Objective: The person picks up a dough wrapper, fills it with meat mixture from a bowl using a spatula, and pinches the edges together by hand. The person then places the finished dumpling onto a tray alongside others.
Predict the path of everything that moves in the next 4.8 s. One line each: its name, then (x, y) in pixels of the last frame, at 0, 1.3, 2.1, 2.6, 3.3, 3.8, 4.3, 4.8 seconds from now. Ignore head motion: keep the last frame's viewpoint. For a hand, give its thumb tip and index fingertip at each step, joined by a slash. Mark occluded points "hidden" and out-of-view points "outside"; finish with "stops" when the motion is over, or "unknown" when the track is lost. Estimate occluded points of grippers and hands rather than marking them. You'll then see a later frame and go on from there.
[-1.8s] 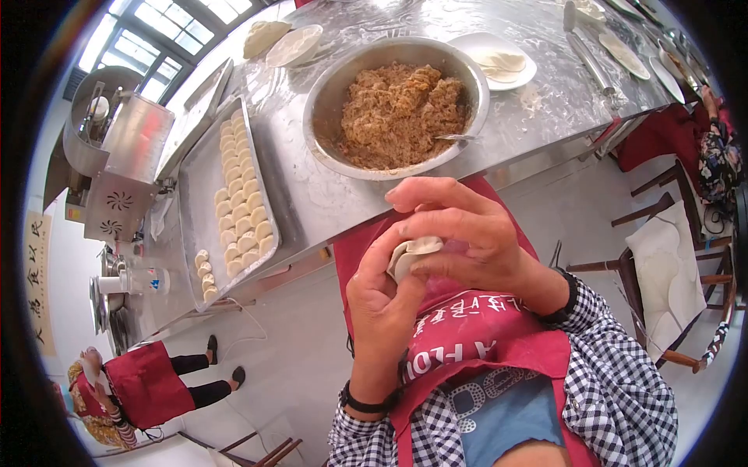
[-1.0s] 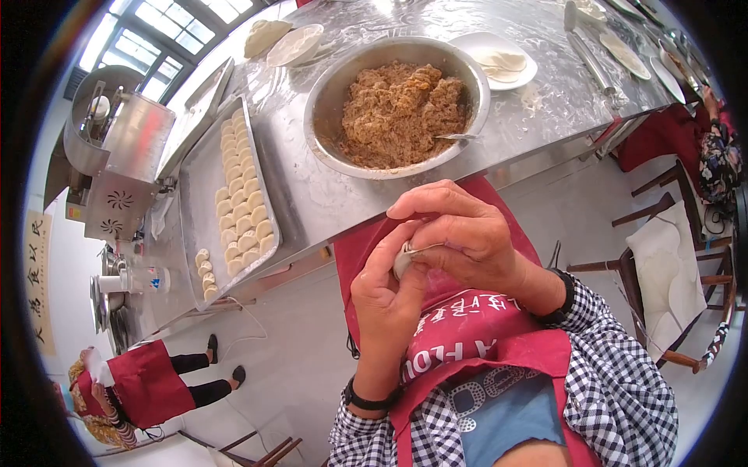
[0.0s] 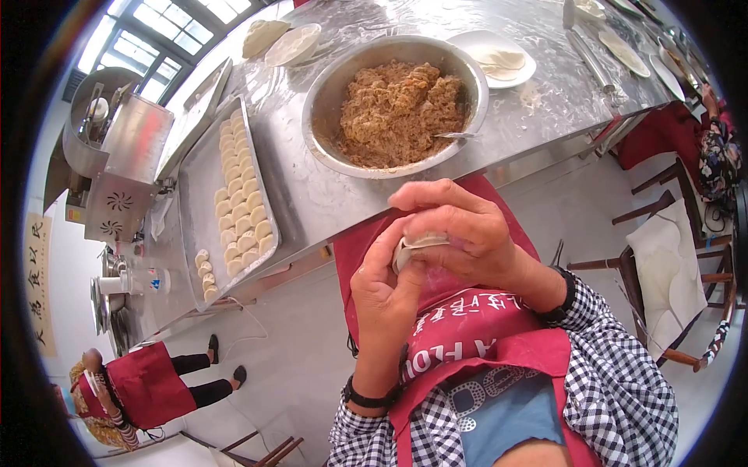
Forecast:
white pleated dumpling: (416, 249) (415, 246) (419, 240) (415, 238) (423, 236) stops
left hand: (420, 257)/(407, 216) (420, 246)/(400, 208) (420, 244)/(397, 207) (410, 239)/(403, 209) (416, 241)/(400, 206) (394, 237)/(413, 211) (394, 238)/(413, 216) (401, 237)/(417, 212)

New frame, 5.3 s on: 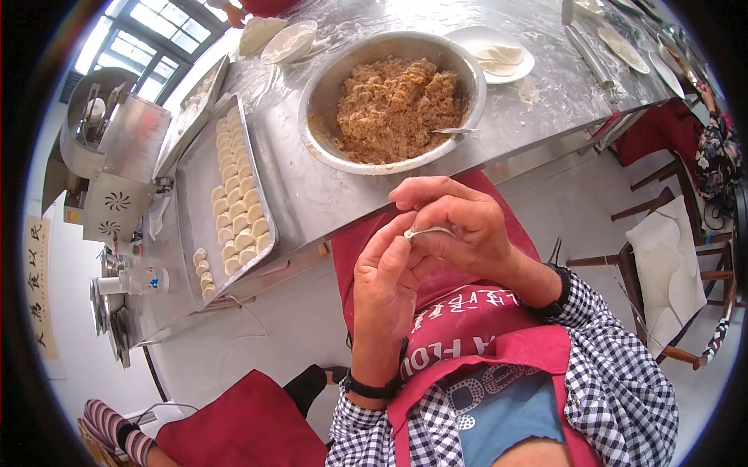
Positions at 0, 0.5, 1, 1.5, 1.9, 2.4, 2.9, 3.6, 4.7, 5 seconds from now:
white pleated dumpling: (425, 235) (423, 237) (431, 247) (427, 241) (426, 242) (424, 244) (418, 244) (420, 244) (407, 241) (417, 230)
left hand: (401, 237)/(415, 212) (382, 235)/(407, 217) (366, 230)/(416, 217) (368, 234)/(411, 218) (370, 235)/(411, 216) (375, 232)/(412, 215) (375, 231)/(406, 209) (390, 235)/(410, 210) (373, 217)/(402, 183) (376, 218)/(402, 184)
right hand: (415, 236)/(418, 228) (411, 250)/(410, 231) (417, 253)/(416, 241) (411, 253)/(414, 241) (411, 259)/(412, 243) (411, 252)/(412, 241) (413, 248)/(411, 242) (411, 248)/(412, 239) (402, 234)/(398, 216) (403, 234)/(400, 218)

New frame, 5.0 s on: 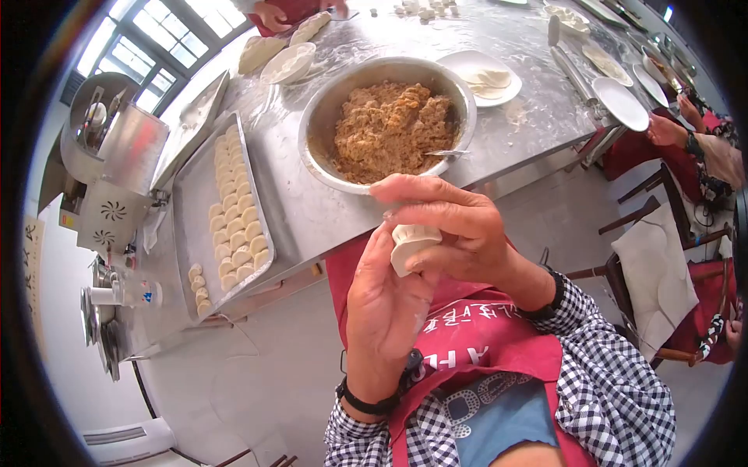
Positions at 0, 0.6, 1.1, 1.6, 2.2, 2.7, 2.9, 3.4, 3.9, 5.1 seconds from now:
white pleated dumpling: (415, 246) (403, 262) (407, 260) (409, 262) (420, 260) (422, 262) (422, 265) (427, 266) stops
left hand: (378, 236)/(401, 205) (375, 242)/(398, 214) (377, 246)/(398, 218) (368, 246)/(410, 223) (380, 238)/(420, 217) (390, 237)/(425, 215) (392, 237)/(428, 217) (400, 235)/(438, 221) (397, 238)/(438, 224) (396, 241)/(438, 227)
right hand: (404, 250)/(400, 235) (411, 257)/(402, 237) (411, 268)/(401, 250) (413, 271)/(412, 258) (424, 277)/(428, 267) (425, 279)/(430, 264) (427, 278)/(433, 263) (430, 277)/(435, 262) (434, 276)/(432, 263) (433, 266)/(444, 258)

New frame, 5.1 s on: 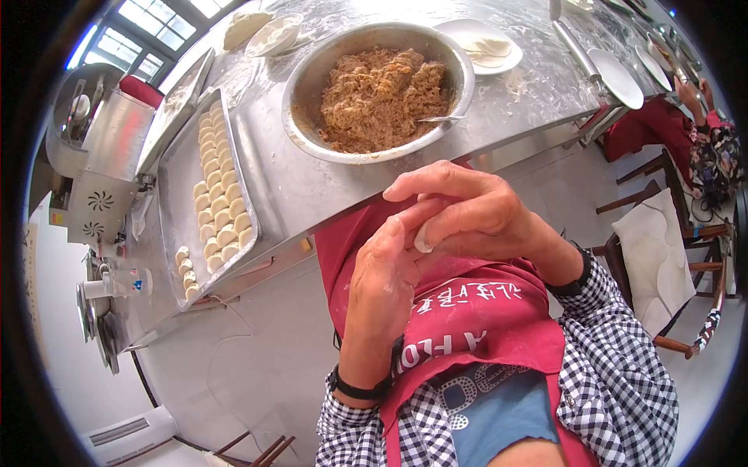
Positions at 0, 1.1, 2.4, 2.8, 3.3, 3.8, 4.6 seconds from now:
white pleated dumpling: (424, 239) (419, 228) (401, 238) (400, 238) (397, 239) (411, 230) (293, 234)
left hand: (385, 216)/(433, 200) (367, 211)/(416, 190) (355, 215)/(392, 190) (353, 217)/(390, 192) (348, 217)/(389, 192) (351, 216)/(401, 193) (291, 235)/(292, 211)
right hand: (427, 244)/(440, 235) (415, 241)/(419, 225) (397, 234)/(390, 220) (397, 233)/(392, 220) (396, 237)/(389, 218) (401, 247)/(397, 197) (422, 249)/(415, 226)

